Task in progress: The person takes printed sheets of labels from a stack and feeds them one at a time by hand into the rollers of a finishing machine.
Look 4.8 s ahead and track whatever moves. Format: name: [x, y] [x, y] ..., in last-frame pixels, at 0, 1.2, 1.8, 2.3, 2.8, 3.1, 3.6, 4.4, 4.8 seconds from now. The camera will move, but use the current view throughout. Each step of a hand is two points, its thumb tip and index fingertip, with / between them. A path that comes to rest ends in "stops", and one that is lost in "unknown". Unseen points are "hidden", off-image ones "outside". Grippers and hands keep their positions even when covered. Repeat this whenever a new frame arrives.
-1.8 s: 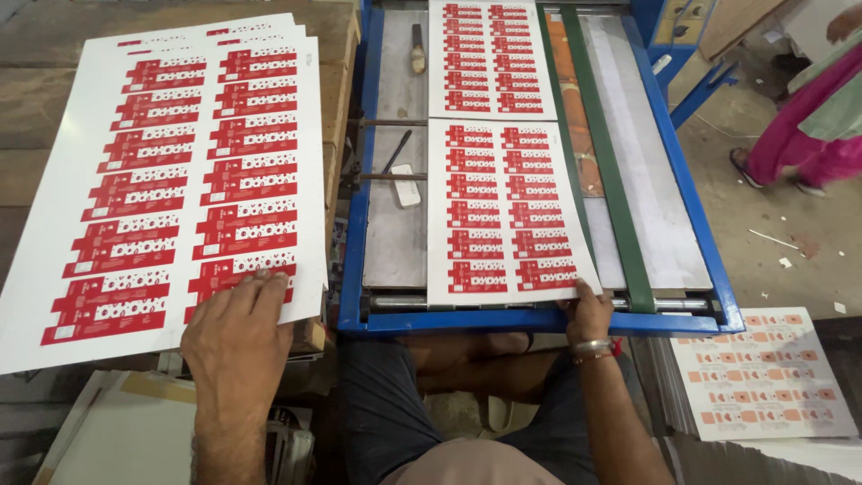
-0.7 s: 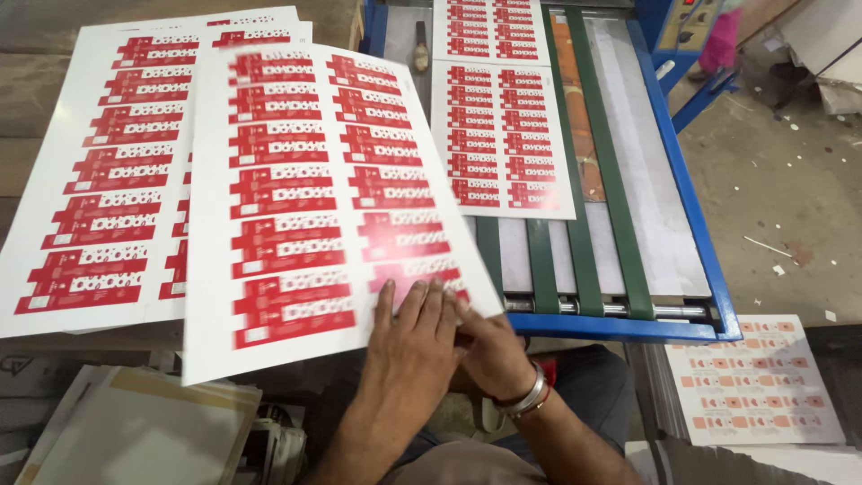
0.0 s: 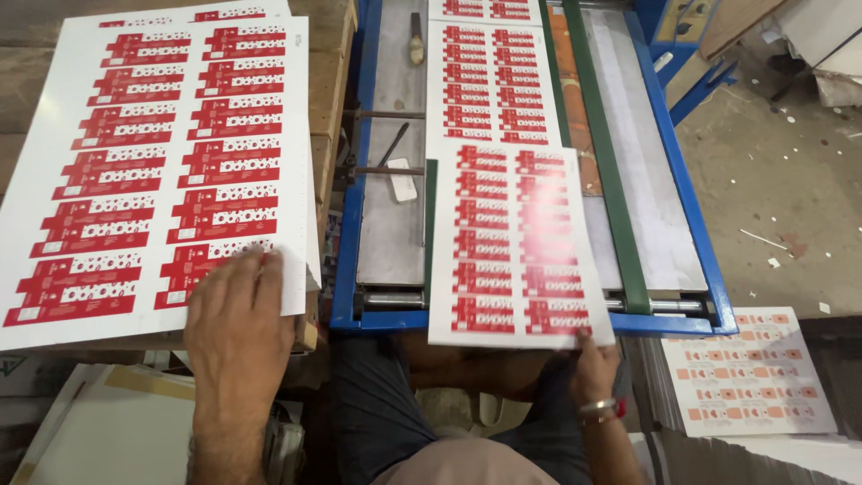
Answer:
red and white label sheet: [515, 238] [491, 77] stops
red and white label sheet: [182, 164] [169, 175] [290, 221] [509, 214] [508, 252] [503, 223] [500, 185] [480, 65] [480, 65]
red and white label sheet: hidden hidden [108, 181] [108, 181] [185, 152] [176, 166] [158, 170] [266, 235] [485, 190]
left hand: [279, 296]/[273, 257] [284, 321]/[272, 271] [459, 359]/[431, 294] [271, 277]/[264, 247] [264, 283]/[268, 262] [265, 293]/[269, 267] [265, 292]/[266, 269] [443, 358]/[423, 300] [280, 279]/[256, 240]
right hand: [582, 329]/[582, 320] [563, 269]/[555, 269] [462, 307]/[441, 287] [601, 291]/[604, 281] [590, 349]/[590, 338] [585, 307]/[585, 299] [569, 266]/[561, 266] [445, 301]/[423, 288] [578, 271]/[577, 264]

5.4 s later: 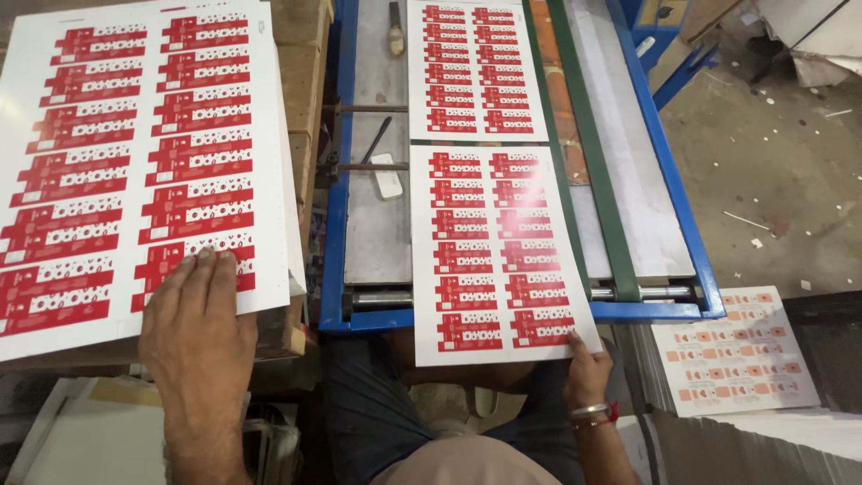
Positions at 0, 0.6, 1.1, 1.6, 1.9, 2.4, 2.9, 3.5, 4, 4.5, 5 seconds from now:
red and white label sheet: [496, 245] [490, 196] [465, 67] [465, 67] [465, 67] [465, 67] [465, 67] [465, 67] [465, 67] [465, 67] hidden
red and white label sheet: [140, 159] [144, 175] [132, 176] [268, 230] [463, 198] [500, 240] [492, 218] [461, 66] stops
red and white label sheet: hidden hidden hidden [98, 165] [98, 165] [138, 161] [142, 165] [131, 173] [218, 244] [462, 211] [493, 246]
red and white label sheet: hidden hidden hidden hidden hidden hidden hidden hidden [45, 174] [45, 174] [137, 151]
left hand: [236, 296]/[225, 260] [252, 297]/[235, 275] [208, 307]/[203, 260] [429, 365]/[397, 305] [272, 294]/[234, 248] [239, 295]/[239, 264] [234, 296]/[241, 271] [239, 311]/[240, 274] [394, 338]/[392, 296] [282, 302]/[232, 251] [233, 290]/[236, 261]
right hand: [573, 334]/[574, 324] [563, 268]/[560, 265] [535, 285]/[526, 277] [465, 290]/[450, 272] [559, 265]/[560, 266] [575, 331]/[575, 324] [562, 299]/[560, 292] [556, 269]/[548, 268] [446, 325]/[420, 297] [568, 276]/[569, 265] [574, 343]/[573, 335]

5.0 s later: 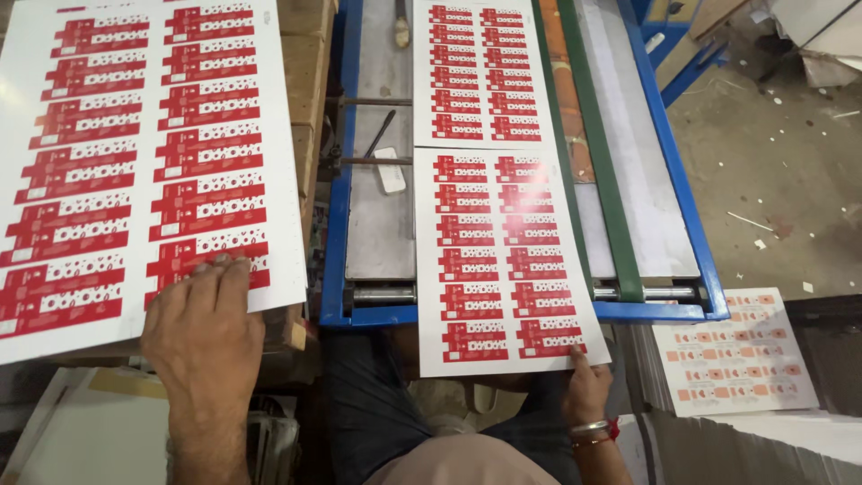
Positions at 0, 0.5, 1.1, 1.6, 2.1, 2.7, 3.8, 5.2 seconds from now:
red and white label sheet: [502, 252] [497, 219] [483, 57] [483, 57] [483, 57] [483, 57] [483, 57] hidden
red and white label sheet: [147, 151] [150, 166] [139, 173] [201, 216] [464, 199] [519, 239] [489, 65] [489, 65]
red and white label sheet: hidden hidden hidden [29, 175] [29, 175] [151, 159] [151, 165] [519, 217]
left hand: [237, 289]/[241, 260] [245, 295]/[236, 262] [251, 301]/[234, 269] [332, 313]/[330, 269] [312, 305]/[265, 254] [238, 304]/[239, 263] [239, 313]/[238, 269] [248, 285]/[244, 257]
right hand: [576, 348]/[575, 339] [566, 299]/[565, 292] [559, 269]/[549, 269] [466, 323]/[438, 300] [554, 274]/[562, 257] [573, 333]/[574, 327] [550, 250]/[542, 251] [590, 306]/[592, 298]

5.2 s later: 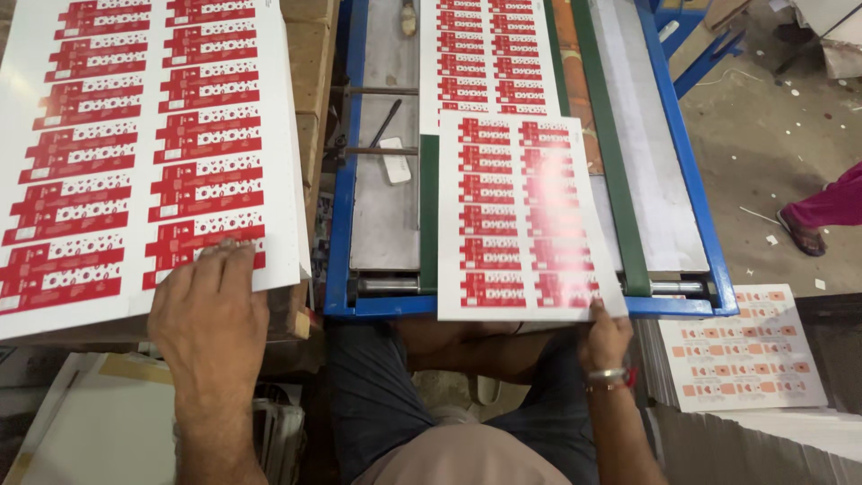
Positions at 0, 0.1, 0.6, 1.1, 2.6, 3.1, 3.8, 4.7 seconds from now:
red and white label sheet: [524, 209] [516, 222] [509, 187] [495, 56] stops
red and white label sheet: [146, 137] [145, 143] [145, 148] [142, 145] [513, 238] [507, 214] [484, 20] [484, 20]
red and white label sheet: hidden hidden hidden hidden [148, 135] [139, 151] [122, 167] [183, 204]
left hand: [249, 277]/[244, 249] [247, 278]/[243, 251] [248, 292]/[244, 256] [251, 292]/[241, 256] [259, 263]/[257, 239] [256, 273]/[254, 248] [259, 281]/[243, 249] [318, 299]/[315, 271]
right hand: [596, 299]/[599, 291] [592, 316]/[592, 306] [574, 273]/[573, 264] [562, 265]/[555, 263] [590, 330]/[589, 323] [578, 286]/[573, 277] [548, 336]/[538, 329] [419, 375]/[390, 320]

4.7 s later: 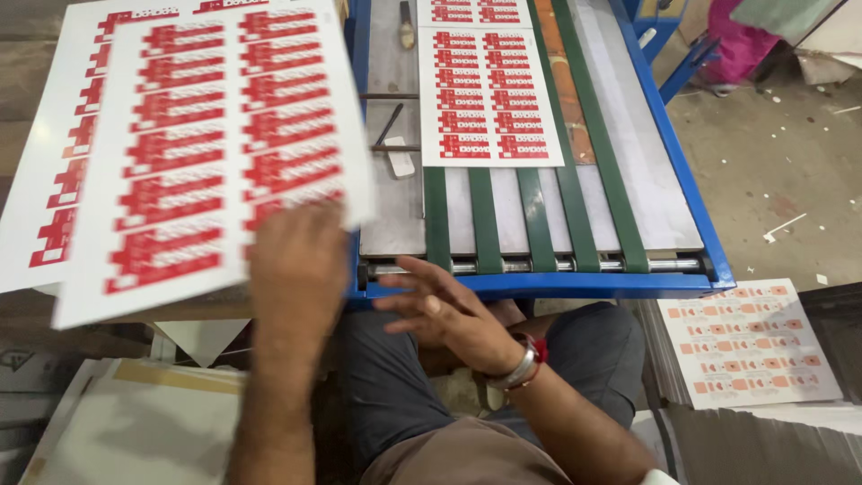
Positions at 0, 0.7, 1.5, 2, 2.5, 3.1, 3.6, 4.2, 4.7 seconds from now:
red and white label sheet: [232, 145] [485, 153] [490, 136] [472, 23] stops
red and white label sheet: [74, 148] [74, 148] [188, 100] [187, 98] [181, 96] [467, 137] [495, 171] [486, 120] outside
left hand: [339, 238]/[337, 211] [358, 266]/[323, 217] [248, 246]/[249, 206] [251, 251]/[248, 205] [220, 221]/[216, 186] [372, 265]/[335, 213] [281, 250]/[265, 206] [286, 248]/[265, 210] [288, 213]/[284, 174]
right hand: [429, 299]/[401, 261] [570, 247]/[574, 237] [560, 206]/[563, 201] [564, 242]/[559, 240] [443, 275]/[429, 254] [539, 234]/[539, 225] [558, 272]/[561, 263] [544, 206]/[541, 203] [505, 236]/[489, 228]

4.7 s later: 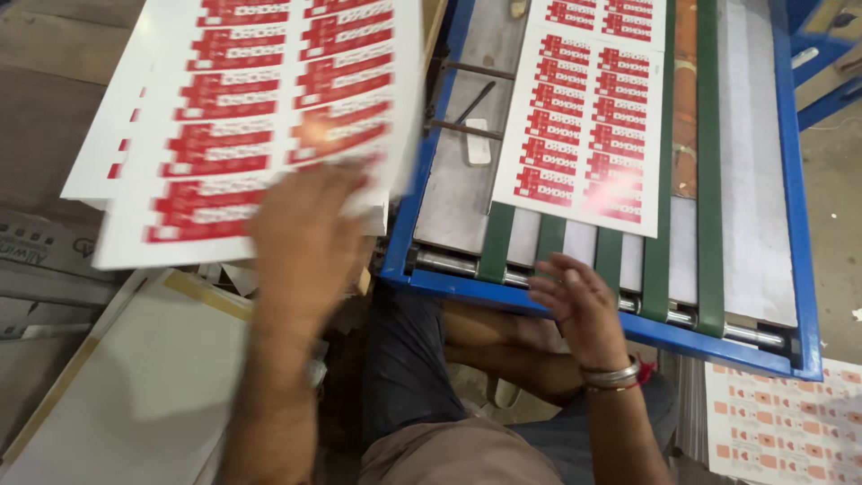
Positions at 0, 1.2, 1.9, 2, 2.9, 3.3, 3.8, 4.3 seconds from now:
red and white label sheet: [280, 101] [578, 225] [581, 178] [584, 166] [650, 0] stops
red and white label sheet: [110, 121] [273, 75] [275, 89] [275, 88] [326, 132] [465, 160] [577, 216] [575, 196]
red and white label sheet: hidden hidden hidden hidden [154, 84] [154, 84] [261, 80] [270, 83]
left hand: [356, 214]/[362, 172] [337, 223]/[332, 184] [341, 234]/[332, 203] [344, 235]/[332, 203] [412, 271]/[418, 226] [410, 281]/[391, 225] [312, 235]/[323, 194] [313, 237]/[322, 203]
right hand: [573, 274]/[555, 257] [628, 337]/[632, 328] [630, 272]/[630, 266] [630, 260]/[626, 254] [512, 302]/[483, 264] [605, 262]/[600, 251] [647, 330]/[652, 320] [641, 301]/[639, 296]

